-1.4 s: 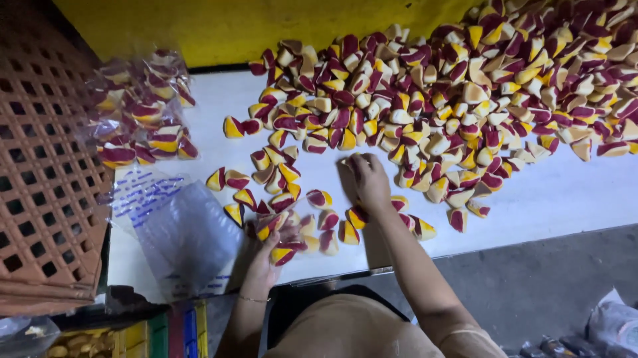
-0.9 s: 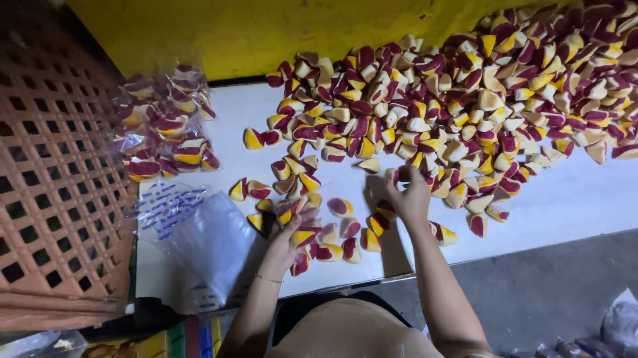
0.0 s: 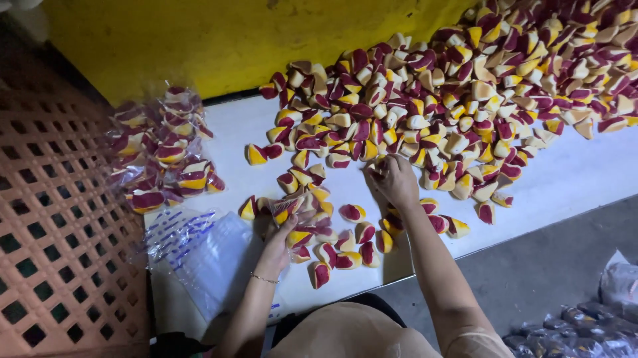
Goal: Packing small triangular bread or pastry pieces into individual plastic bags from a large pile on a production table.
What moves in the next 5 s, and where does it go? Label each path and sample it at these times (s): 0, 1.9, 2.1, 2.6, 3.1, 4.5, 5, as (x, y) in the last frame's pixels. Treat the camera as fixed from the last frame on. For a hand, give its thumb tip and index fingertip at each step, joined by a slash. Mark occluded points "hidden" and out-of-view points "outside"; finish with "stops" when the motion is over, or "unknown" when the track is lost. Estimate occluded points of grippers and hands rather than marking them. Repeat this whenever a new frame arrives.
clear plastic pastry bag: (299, 223) (115, 103) stops
clear plastic pastry bag: hidden hidden (243, 260) (306, 265) (323, 242) (312, 249) (358, 237)
left hand: (297, 210)/(298, 207) (246, 276)/(246, 272) (230, 250)/(237, 247) (312, 244)/(314, 236) (300, 247)/(300, 237) (301, 241)/(306, 234) (361, 231)/(355, 214)
right hand: (369, 174)/(385, 159) (101, 111)/(103, 110) (230, 240)/(222, 242) (325, 233)/(332, 240) (339, 220)/(335, 215) (341, 178)/(342, 162) (364, 253)/(365, 246)

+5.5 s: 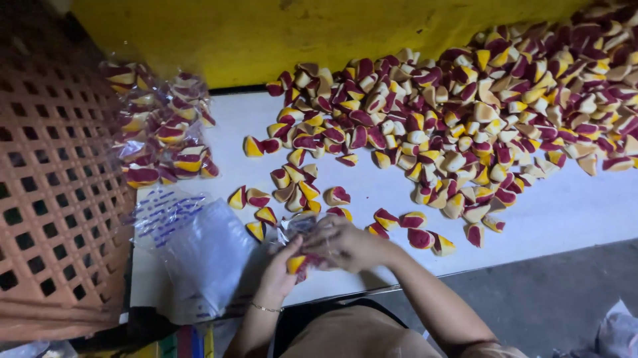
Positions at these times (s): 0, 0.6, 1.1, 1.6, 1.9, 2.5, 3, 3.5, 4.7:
clear plastic pastry bag: (299, 249) (258, 241) (282, 252) (228, 253) (247, 264) (273, 248) (277, 225) (233, 205) (100, 84)
left hand: (299, 241)/(301, 232) (243, 228)/(249, 224) (282, 245)/(282, 226) (219, 247)/(226, 230) (243, 259)/(251, 245) (265, 236)/(274, 229) (271, 204)/(275, 204) (236, 192)/(243, 192) (207, 256)/(212, 250)
right hand: (318, 260)/(306, 250) (299, 168)/(305, 159) (277, 250)/(268, 233) (287, 188)/(283, 184) (355, 171)/(361, 172) (353, 190)/(349, 170) (283, 226)/(279, 210) (215, 240)/(221, 191) (105, 74)/(105, 59)

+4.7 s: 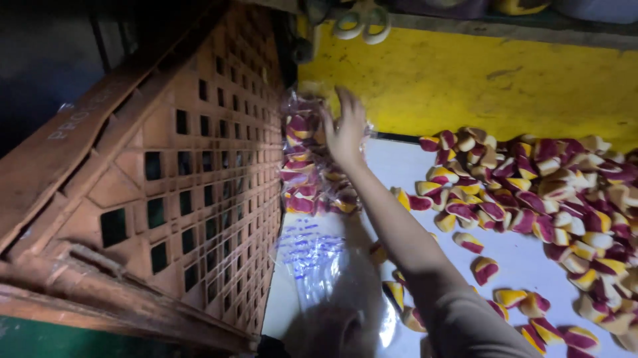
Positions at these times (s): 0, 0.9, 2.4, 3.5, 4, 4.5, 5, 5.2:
clear plastic pastry bag: hidden (441, 324) (493, 351) outside (460, 353) (421, 335) (419, 334) (419, 328)
left hand: (343, 305)/(347, 300) (418, 309)/(424, 304) (513, 331)/(498, 319) (486, 349)/(482, 334) (458, 348)/(452, 332) (413, 324)/(410, 310) stops
right hand: (326, 118)/(331, 104) (491, 306)/(504, 295) outside/(493, 351) outside (568, 238)/(583, 227) (608, 291)/(625, 295) (543, 273)/(552, 259) (576, 274)/(569, 269)

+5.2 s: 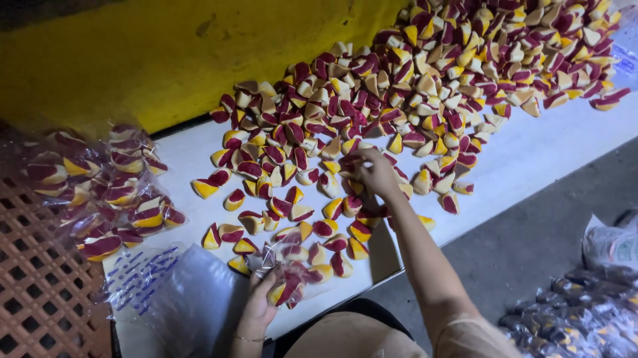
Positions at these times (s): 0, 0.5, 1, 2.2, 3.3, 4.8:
clear plastic pastry bag: (284, 276) (293, 280) (304, 275) (270, 256) (307, 251) (279, 266)
left hand: (275, 273)/(274, 262) (289, 276)/(281, 261) (300, 270)/(292, 257) (262, 249)/(263, 250) (309, 245)/(302, 237) (272, 266)/(278, 249)
right hand: (361, 163)/(357, 161) (360, 161)/(368, 141) (413, 168)/(409, 150) (359, 172)/(362, 153) (352, 209)/(345, 198) (351, 153)/(362, 134)

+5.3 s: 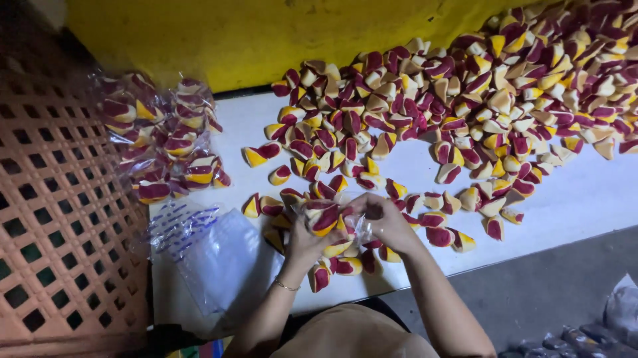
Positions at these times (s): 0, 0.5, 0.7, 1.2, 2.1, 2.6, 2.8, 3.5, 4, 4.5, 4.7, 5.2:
clear plastic pastry bag: (332, 225) (287, 208) (260, 211) (124, 130) (122, 139) stops
clear plastic pastry bag: hidden hidden hidden hidden (321, 256) (352, 253) (351, 250) (354, 247) (361, 254) (340, 251) (342, 253) (349, 253)
left hand: (345, 235)/(324, 206) (269, 206)/(290, 199) (254, 206)/(256, 192) (232, 270)/(229, 269) (292, 238)/(291, 244) (321, 244)/(333, 242) (319, 251)/(334, 249) (340, 235)/(344, 219) (356, 239)/(357, 231) (334, 249)/(336, 241) (334, 247)/(334, 242) (347, 250)/(342, 234)
right hand: (349, 224)/(350, 209) (306, 216)/(328, 206) (268, 203)/(276, 190) (115, 111)/(106, 111) (337, 251)/(340, 258) (403, 185)/(403, 171) (408, 178)/(397, 163) (376, 183)/(378, 163) (358, 278)/(352, 257) (399, 240)/(393, 234) (436, 193)/(429, 195) (455, 186)/(455, 187)

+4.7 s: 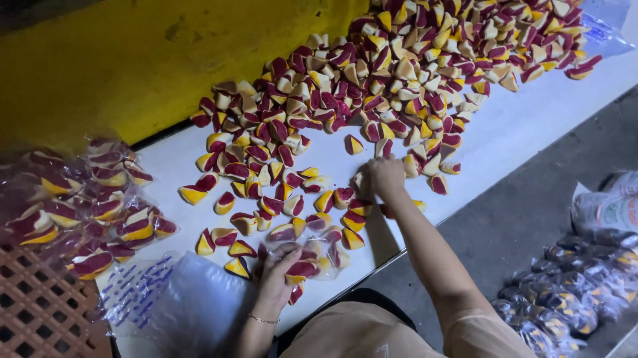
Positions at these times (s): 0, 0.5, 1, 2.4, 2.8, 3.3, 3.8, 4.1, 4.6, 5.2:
clear plastic pastry bag: (307, 257) (314, 254) (318, 251) (320, 257) (301, 249) (309, 250) (314, 244) (304, 234) (188, 279) (19, 248)
triangular cream and red pastry: (451, 168) (451, 168) (502, 147) (498, 144) (498, 144) (498, 144) (498, 144) (498, 144) hidden hidden
triangular red and yellow pastry: hidden (368, 157) (368, 157) (368, 157) (368, 157) (368, 144) (372, 157) (320, 218) hidden hidden
left hand: (298, 253)/(297, 248) (310, 251)/(302, 238) (312, 247)/(299, 234) (343, 254)/(331, 236) (293, 246)/(297, 235) (307, 248)/(302, 234) (310, 229)/(299, 216) (311, 223)/(288, 218) (199, 277)/(194, 260) (211, 323)/(215, 319)
right hand: (380, 171)/(375, 174) (393, 158)/(394, 159) (405, 159)/(413, 156) (326, 247)/(325, 238) (388, 185)/(380, 176) (377, 144)/(368, 139) (364, 164)/(369, 145) (325, 227)/(311, 214) (193, 267)/(193, 244) (4, 241)/outside

